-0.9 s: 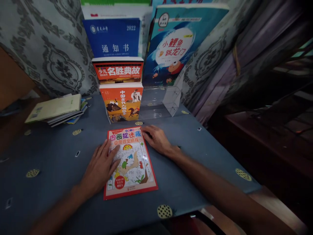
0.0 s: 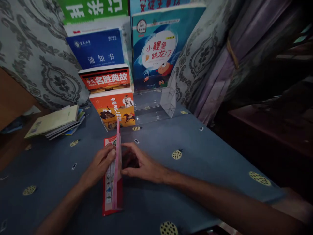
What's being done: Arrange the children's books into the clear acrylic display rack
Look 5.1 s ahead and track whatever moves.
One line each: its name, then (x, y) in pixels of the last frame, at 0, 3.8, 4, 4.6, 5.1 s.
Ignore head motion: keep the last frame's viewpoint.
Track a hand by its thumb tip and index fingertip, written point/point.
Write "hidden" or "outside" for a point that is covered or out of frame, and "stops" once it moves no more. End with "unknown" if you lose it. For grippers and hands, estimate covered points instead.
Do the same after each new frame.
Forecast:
red-bordered picture puzzle book: (113, 171) (125, 156) (119, 155) (127, 150) (130, 147)
right hand: (119, 176)/(118, 147) (141, 143)/(131, 135) (133, 163)/(124, 150) (132, 159)/(125, 149) (131, 163)/(127, 153)

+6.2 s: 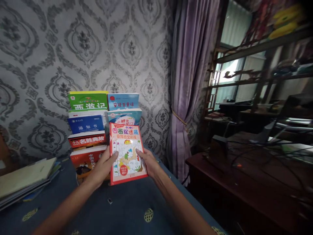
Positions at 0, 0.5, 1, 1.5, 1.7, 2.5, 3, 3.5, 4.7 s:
red-bordered picture puzzle book: (127, 153) (130, 133) (128, 111) (124, 114) (125, 120) (125, 125) stops
left hand: (121, 149)/(119, 143) (120, 136)/(119, 133) unknown
right hand: (135, 150)/(134, 150) (135, 132)/(136, 132) (135, 117)/(133, 118) (133, 118)/(132, 120) (133, 121)/(134, 121) (136, 123)/(137, 122) (135, 124)/(135, 119) (135, 126)/(134, 123) (137, 127)/(136, 123)

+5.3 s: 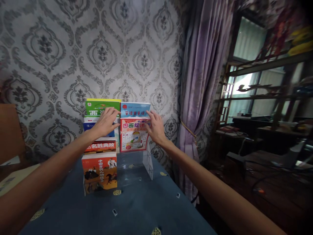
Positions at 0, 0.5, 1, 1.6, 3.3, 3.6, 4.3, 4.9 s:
teal carp storybook: hidden hidden hidden hidden (134, 116) (134, 111) (133, 98) (130, 87)
left hand: (118, 122)/(121, 115) (117, 119)/(121, 119) (117, 118)/(121, 116) (117, 117)/(120, 116) (123, 116)/(126, 116) unknown
right hand: (146, 123)/(145, 112) (142, 126)/(136, 119) (139, 120)/(134, 116) (138, 117)/(133, 115) (140, 120)/(135, 117) (140, 120)/(135, 117) (141, 124)/(142, 115) (142, 122)/(139, 125)

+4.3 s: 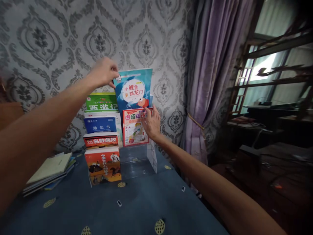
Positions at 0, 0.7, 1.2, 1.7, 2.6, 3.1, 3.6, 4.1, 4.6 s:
red-bordered picture puzzle book: (135, 127) (135, 128) (136, 138) (136, 138) hidden hidden hidden hidden hidden
teal carp storybook: (134, 90) (129, 77) (137, 105) (134, 113) (137, 128) stops
left hand: (119, 77)/(120, 79) (105, 54)/(104, 53) (123, 88)/(122, 90) (122, 100)/(122, 101) (125, 112)/(124, 109) unknown
right hand: (144, 118)/(144, 108) (145, 115)/(142, 119) (150, 123)/(151, 121) (147, 132)/(147, 124) (146, 122)/(147, 120) (146, 121)/(148, 122) (146, 121)/(148, 125) (147, 126)/(147, 129) (146, 126)/(147, 129)

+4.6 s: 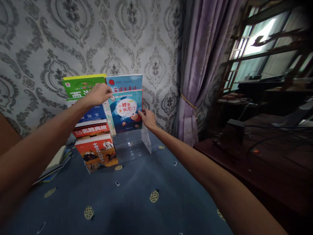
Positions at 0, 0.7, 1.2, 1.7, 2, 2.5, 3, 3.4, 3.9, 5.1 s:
cream and green Three Kingdoms book: (55, 159) (55, 159) (55, 159) (55, 159) (55, 159) (55, 159) (55, 159) (55, 159) (55, 159) (16, 173)
left hand: (113, 96)/(112, 97) (114, 94)/(113, 96) (114, 95)/(113, 97) (115, 95)/(112, 97) (114, 93)/(113, 91) (123, 119)/(113, 109) (124, 121)/(113, 113) (125, 127)/(115, 119) (126, 129)/(115, 120) (59, 164)/(53, 158)
right hand: (137, 111)/(139, 113) (139, 110)/(141, 114) (140, 109)/(139, 109) (141, 110)/(140, 109) (140, 111)/(140, 111) (140, 112)/(141, 112) (140, 112)/(141, 112) (141, 113)/(141, 111) (141, 117)/(142, 114) (109, 185)/(108, 186)

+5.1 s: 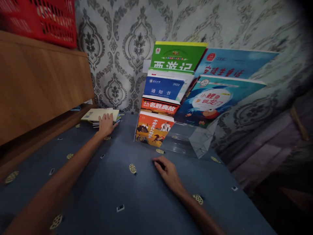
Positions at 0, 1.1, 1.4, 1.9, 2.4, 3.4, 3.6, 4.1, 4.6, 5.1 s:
cream and green Three Kingdoms book: (100, 116) (102, 120) (116, 164) (142, 190) (137, 186) (146, 204) (151, 203) (193, 208) (197, 196) (164, 179)
left hand: (116, 122)/(112, 115) (107, 128)/(109, 128) (116, 175)/(122, 173) (153, 217)/(160, 202) (123, 161)/(127, 153) (127, 216)/(137, 196) (121, 201)/(133, 196) (136, 165)/(129, 172) (139, 154)/(137, 156) (133, 159)/(131, 160)
right hand: (155, 161)/(151, 161) (156, 164)/(152, 165) (156, 164)/(152, 163) (149, 178)/(142, 172) (141, 171)/(137, 159) (145, 188)/(144, 173) (153, 180)/(145, 176) (164, 176)/(162, 163) (162, 181)/(156, 179) (157, 179)/(157, 180)

